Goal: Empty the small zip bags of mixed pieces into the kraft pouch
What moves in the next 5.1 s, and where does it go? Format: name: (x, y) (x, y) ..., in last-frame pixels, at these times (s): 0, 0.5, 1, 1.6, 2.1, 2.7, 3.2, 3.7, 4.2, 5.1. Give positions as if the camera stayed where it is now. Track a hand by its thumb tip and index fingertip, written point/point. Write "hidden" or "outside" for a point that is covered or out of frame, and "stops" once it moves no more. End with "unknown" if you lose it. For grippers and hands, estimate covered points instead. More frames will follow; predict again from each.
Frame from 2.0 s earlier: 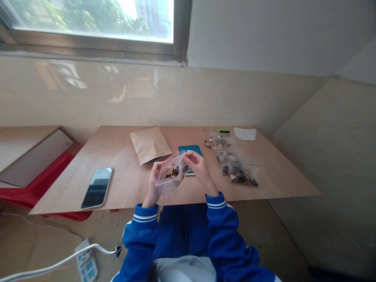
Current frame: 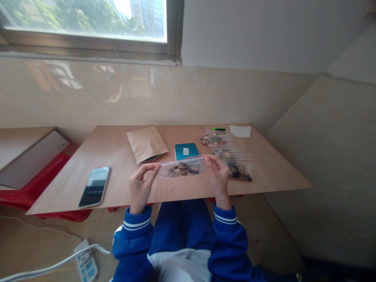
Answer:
clear zip bag of mixed pieces: (182, 168) (180, 167) (178, 169) (180, 170) (179, 170) (180, 172) (180, 174) (179, 176) stops
left hand: (158, 168)/(158, 166) (156, 163)/(157, 163) (160, 163)/(159, 163) (154, 163)/(156, 164) (162, 164)/(162, 164) (162, 165)/(162, 166) (167, 169)/(166, 168) (165, 167)/(164, 169) (172, 171)/(172, 174) (174, 173)/(174, 172)
right hand: (205, 158)/(203, 159) (204, 156)/(200, 155) (194, 161)/(193, 161) (201, 158)/(201, 159) (196, 159)/(193, 160) (198, 160)/(197, 161) (191, 163)/(190, 165) (193, 164)/(192, 167) (188, 169)/(186, 171) (181, 170)/(181, 171)

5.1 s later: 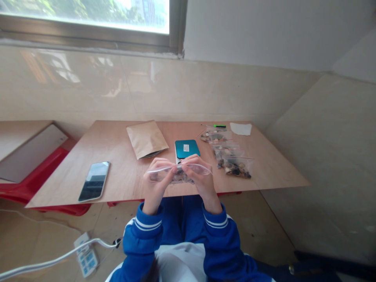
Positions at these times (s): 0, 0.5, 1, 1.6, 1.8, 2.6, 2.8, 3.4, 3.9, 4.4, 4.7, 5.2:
clear zip bag of mixed pieces: (179, 174) (180, 173) (240, 173) (234, 168) (234, 168) (234, 168) (234, 168) (236, 169) (232, 164) (173, 169) (168, 172) (178, 177)
left hand: (175, 168)/(176, 168) (176, 166)/(174, 166) (133, 171)/(135, 171) (107, 178)/(84, 180) (109, 173)/(87, 176) (111, 170)/(94, 169) (132, 175)/(131, 170) (132, 180)/(135, 174) (138, 177)/(141, 172) (177, 176)/(180, 180) (172, 174)/(177, 181) (171, 181)/(169, 194)
right hand: (182, 166)/(182, 167) (179, 165)/(181, 167) (240, 163)/(253, 160) (235, 164)/(232, 160) (235, 162)/(232, 158) (236, 163)/(233, 159) (237, 164)/(234, 159) (237, 163)/(236, 163) (238, 156)/(235, 158) (178, 174)/(170, 172) (172, 176)/(171, 178) (189, 164)/(188, 165)

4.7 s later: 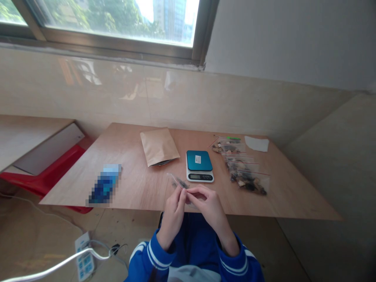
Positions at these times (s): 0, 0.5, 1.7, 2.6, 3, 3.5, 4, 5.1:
clear zip bag of mixed pieces: (180, 186) (190, 193) (194, 187) stops
kraft paper pouch with red label: (159, 147) (159, 147) (159, 147) (160, 153) (164, 157) stops
left hand: (185, 190)/(189, 197) (183, 197)/(180, 211) (180, 187)/(183, 198) (141, 142)/(142, 139) (149, 150)/(151, 145) (149, 152)/(157, 145) (156, 156)/(158, 148) (155, 155)/(157, 145)
right hand: (186, 192)/(184, 194) (204, 180)/(202, 181) (200, 189)/(193, 185) (201, 194)/(192, 187) (198, 191)/(192, 188) (199, 193)/(192, 190) (191, 190)/(189, 187) (200, 178)/(198, 176)

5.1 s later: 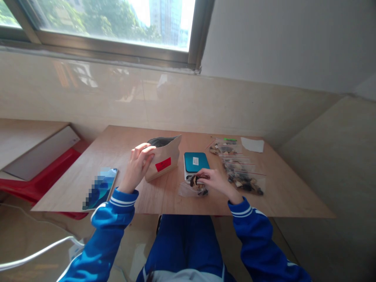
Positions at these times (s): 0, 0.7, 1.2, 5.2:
clear zip bag of mixed pieces: (193, 189) (193, 189) (193, 189) (165, 194)
handful of dried brown and tan pieces: (196, 179) (174, 134) hidden hidden
left hand: (152, 157)/(155, 148) (152, 157)/(155, 148) (152, 158)/(156, 149) (146, 188)/(160, 180)
right hand: (198, 180)/(195, 178) (174, 137)/(175, 133) (167, 142)/(160, 134) (173, 199)/(162, 200)

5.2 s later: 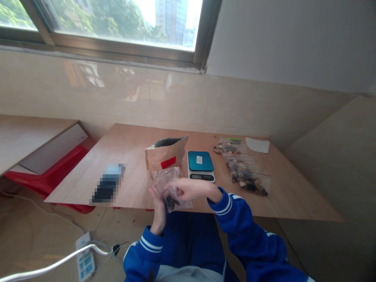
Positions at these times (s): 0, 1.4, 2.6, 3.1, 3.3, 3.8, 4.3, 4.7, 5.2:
clear zip bag of mixed pieces: (169, 190) (171, 194) (162, 188) (161, 188) (160, 189) (155, 186) (153, 187) (156, 191) (129, 151)
left hand: (150, 185)/(164, 177) (161, 181)/(172, 182) (147, 184)/(161, 179) (149, 185)/(160, 178) (150, 185)/(156, 177) (139, 185)/(149, 177) (140, 184)/(149, 177) (143, 186)/(143, 189) (125, 154)/(127, 155)
right hand: (177, 196)/(166, 196) (179, 194)/(175, 189) (176, 143)/(163, 138) (167, 191)/(164, 194) (162, 194)/(161, 196) (172, 139)/(164, 134) (156, 191)/(159, 175) (163, 187)/(165, 184) (174, 154)/(170, 147)

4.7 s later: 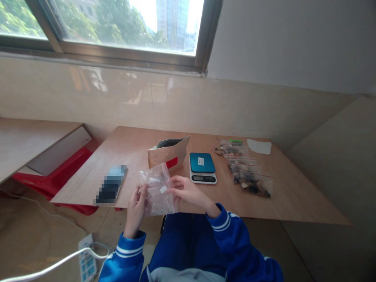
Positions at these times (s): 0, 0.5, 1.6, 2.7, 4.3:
clear zip bag of mixed pieces: (159, 191) (132, 153) hidden (144, 153) (144, 153)
clear zip bag of mixed pieces: (257, 186) (257, 186) (259, 191) (187, 190) (192, 199)
left hand: (146, 187)/(146, 190) (128, 156)/(130, 156) unknown
right hand: (166, 187)/(167, 185) (176, 156)/(172, 149) (263, 180)/(264, 185) (191, 199)/(194, 203) (199, 186)/(192, 184)

